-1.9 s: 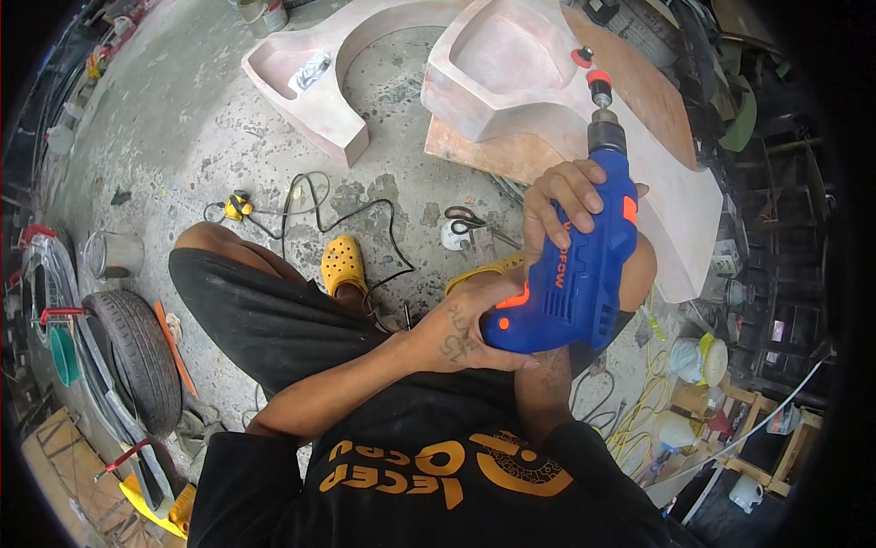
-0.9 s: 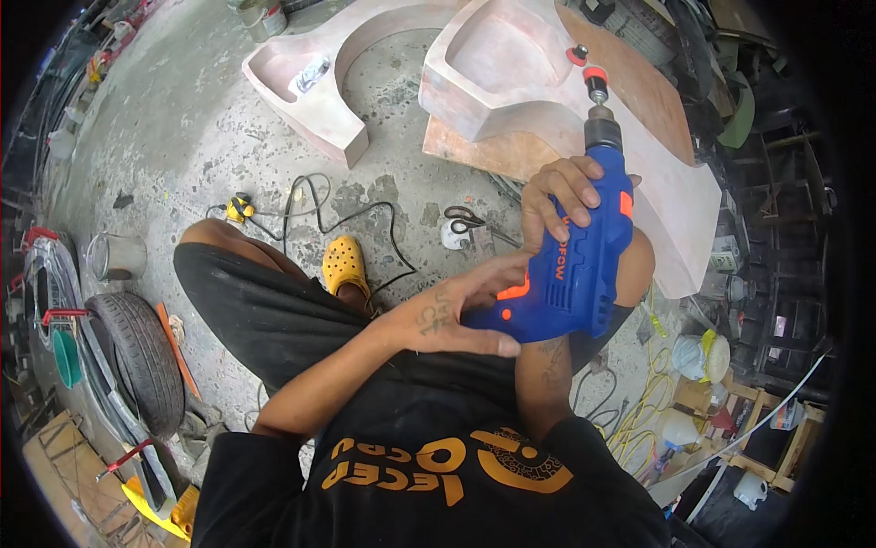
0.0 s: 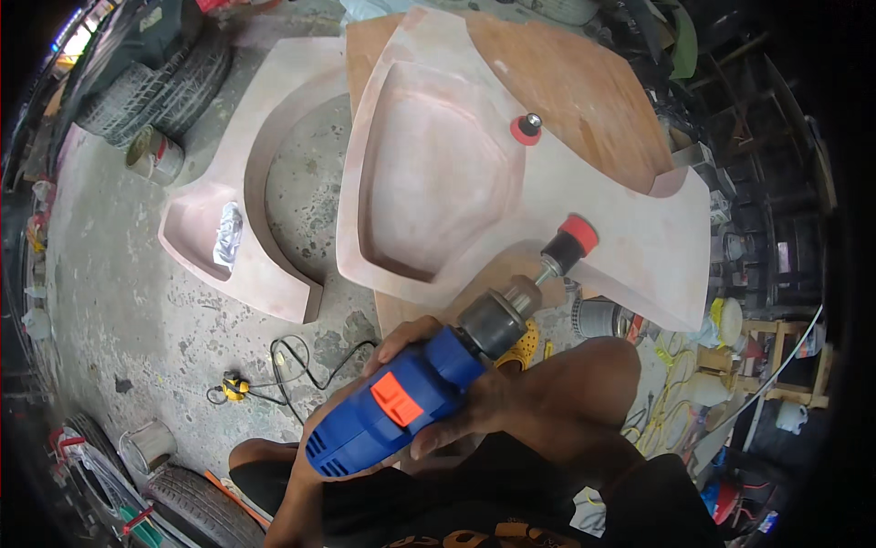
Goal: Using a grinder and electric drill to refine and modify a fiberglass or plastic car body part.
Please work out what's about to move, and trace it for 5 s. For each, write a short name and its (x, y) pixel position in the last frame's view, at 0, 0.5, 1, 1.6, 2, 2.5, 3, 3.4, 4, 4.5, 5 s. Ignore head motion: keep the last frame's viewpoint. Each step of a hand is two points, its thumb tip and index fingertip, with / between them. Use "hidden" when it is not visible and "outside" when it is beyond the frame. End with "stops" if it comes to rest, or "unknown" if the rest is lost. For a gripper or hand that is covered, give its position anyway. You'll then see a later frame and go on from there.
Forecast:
blue electric drill with sanding attachment: (411, 390) (503, 386) (763, 299) (648, 170) (557, 92) (487, 64) (417, 102) (323, 70) (310, 100) (346, 186) (401, 87)
large pink fiberglass fender panel: (527, 185) (527, 185) (527, 185) (527, 185) (527, 185) (527, 185) (527, 185) (494, 222) (505, 223) (529, 243) (568, 234)
left hand: (388, 457)/(370, 387) (503, 490)/(478, 452) (776, 474)/(761, 435) (775, 335)/(715, 290) (688, 164)/(595, 145) (571, 88)/(495, 81) (543, 168)/(455, 176) (173, 86)/(243, 108) (128, 149)/(203, 148) (103, 327)/(184, 283) (211, 65)/(276, 90)
right hand: (410, 452)/(382, 345) (543, 341)/(483, 328) (740, 195)/(709, 230) (594, 101)/(539, 143) (524, 66)/(470, 82) (473, 53)/(424, 59) (437, 96)/(402, 90) (428, 271)/(485, 313) (457, 313)/(521, 295) (516, 347)/(552, 306) (398, 373)/(430, 379)

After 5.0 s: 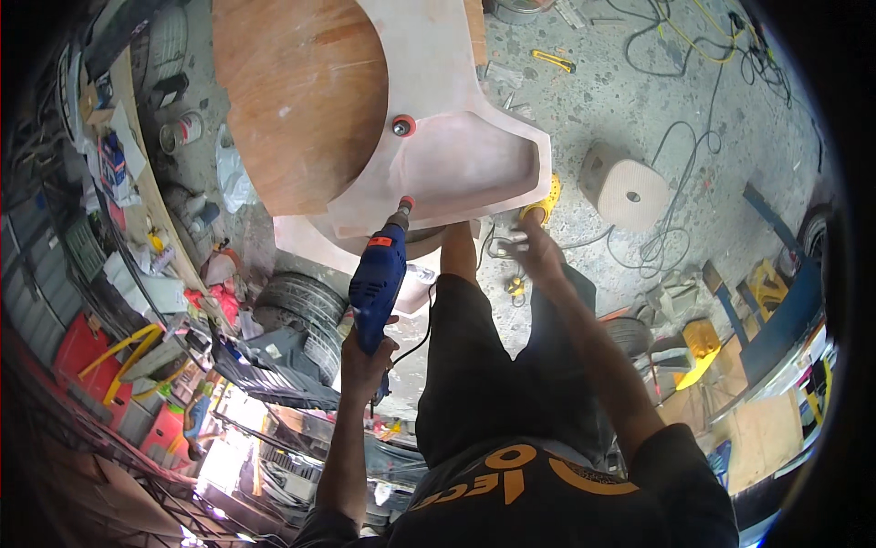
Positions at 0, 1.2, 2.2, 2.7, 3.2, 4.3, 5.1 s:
blue electric drill with sanding attachment: (378, 277) (371, 245) (380, 241) (384, 243) (385, 242) (378, 240) (378, 241)
left hand: (391, 342)/(389, 319) (345, 303)/(346, 286) (346, 290)/(349, 259) (352, 288)/(352, 270) (355, 287)/(355, 269) (345, 289)/(346, 265) (350, 284)/(348, 272)
right hand: (501, 242)/(514, 220) (430, 226)/(371, 222) (412, 219)/(371, 212) (417, 222)/(375, 213) (416, 222)/(375, 214) (411, 218)/(369, 212) (409, 221)/(371, 214)

